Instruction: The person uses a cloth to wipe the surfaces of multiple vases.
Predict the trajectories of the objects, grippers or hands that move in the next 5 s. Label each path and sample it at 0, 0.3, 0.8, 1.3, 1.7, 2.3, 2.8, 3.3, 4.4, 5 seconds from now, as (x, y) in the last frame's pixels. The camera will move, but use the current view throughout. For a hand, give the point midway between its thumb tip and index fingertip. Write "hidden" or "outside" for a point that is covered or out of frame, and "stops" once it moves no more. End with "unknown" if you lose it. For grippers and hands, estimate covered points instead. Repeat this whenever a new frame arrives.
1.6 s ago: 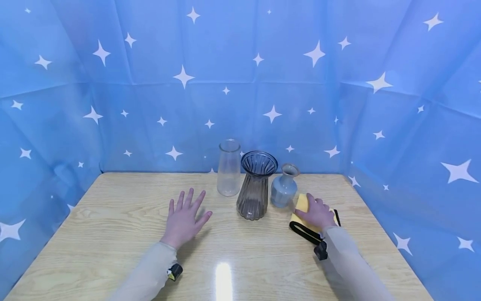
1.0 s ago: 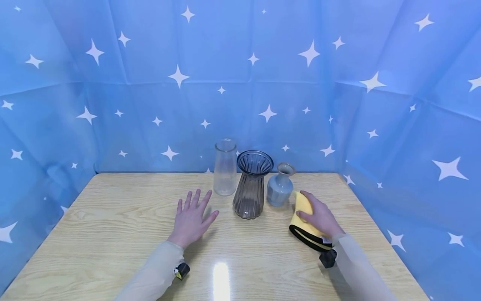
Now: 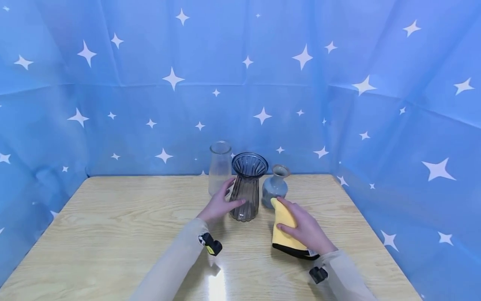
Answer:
smoky gray ribbed glass vase: (247, 189) (247, 189) (243, 191) (236, 195) (232, 195) stops
yellow cloth with black trim: (287, 231) (286, 232) (278, 227) (261, 213) (252, 214) (249, 226) (251, 235) (254, 243) (251, 215) (250, 215)
left hand: (246, 189) (247, 189) (245, 192) (239, 195) (235, 194) (236, 194) (235, 193) (236, 193) (234, 195) (234, 200)
right hand: (284, 212) (283, 213) (276, 207) (265, 187) (256, 186) (252, 202) (253, 207) (250, 221) (254, 189) (254, 188)

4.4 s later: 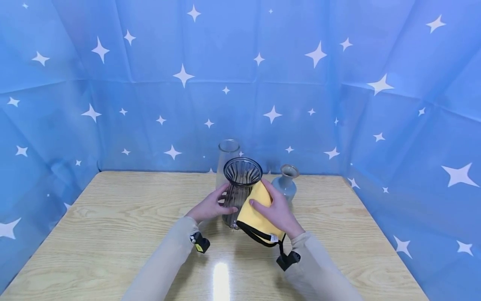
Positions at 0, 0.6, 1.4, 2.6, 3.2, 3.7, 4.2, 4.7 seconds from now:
yellow cloth with black trim: (259, 215) (258, 215) (260, 239) (257, 218) (260, 213) (261, 230) (262, 242) (261, 240)
right hand: (262, 189) (262, 188) (259, 211) (257, 192) (260, 186) (257, 205) (258, 225) (257, 218)

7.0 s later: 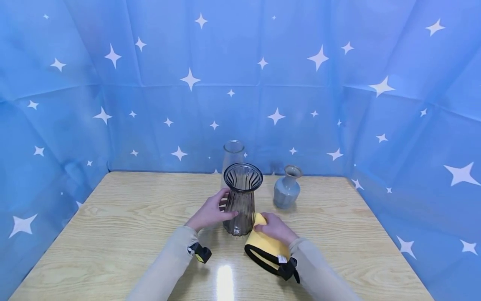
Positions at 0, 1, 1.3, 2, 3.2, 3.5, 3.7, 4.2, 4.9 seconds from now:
yellow cloth with black trim: (264, 244) (263, 223) (262, 215) (262, 216) (265, 242) (265, 244) (266, 246) (267, 238) (262, 216)
right hand: (260, 225) (262, 197) (263, 186) (263, 189) (262, 215) (262, 219) (263, 216) (263, 211) (265, 185)

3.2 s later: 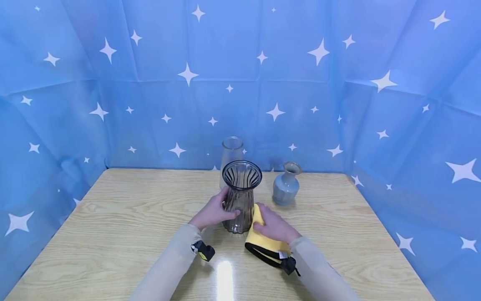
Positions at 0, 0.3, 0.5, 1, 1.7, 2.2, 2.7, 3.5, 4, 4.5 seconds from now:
yellow cloth with black trim: (264, 239) (264, 241) (265, 243) (266, 236) (261, 214) (262, 211) (264, 226) (265, 243) (265, 235) (267, 218)
right hand: (261, 213) (261, 216) (262, 214) (262, 208) (264, 183) (266, 180) (264, 198) (261, 219) (263, 207) (264, 186)

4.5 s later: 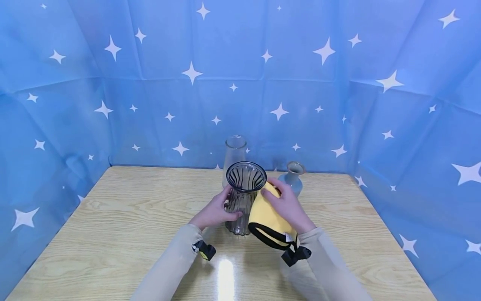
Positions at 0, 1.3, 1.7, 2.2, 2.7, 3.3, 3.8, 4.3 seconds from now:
yellow cloth with black trim: (270, 217) (271, 232) (271, 240) (272, 240) (270, 224) (268, 213) (263, 221) (266, 236)
right hand: (268, 185) (266, 204) (264, 216) (267, 215) (265, 196) (271, 179) (266, 194) (263, 209)

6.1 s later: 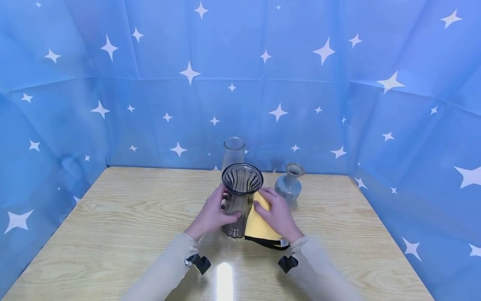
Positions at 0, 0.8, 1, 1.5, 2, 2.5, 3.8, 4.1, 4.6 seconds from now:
yellow cloth with black trim: (263, 223) (258, 245) (258, 243) (260, 215) (259, 216) (263, 236) (257, 222) (263, 211) (275, 220)
left hand: (244, 200) (237, 193) (237, 193) (237, 194) (237, 194) (237, 193) (237, 193) (236, 194) (238, 201)
right hand: (261, 196) (256, 223) (256, 217) (260, 186) (263, 184) (258, 210) (261, 190) (273, 182) (282, 192)

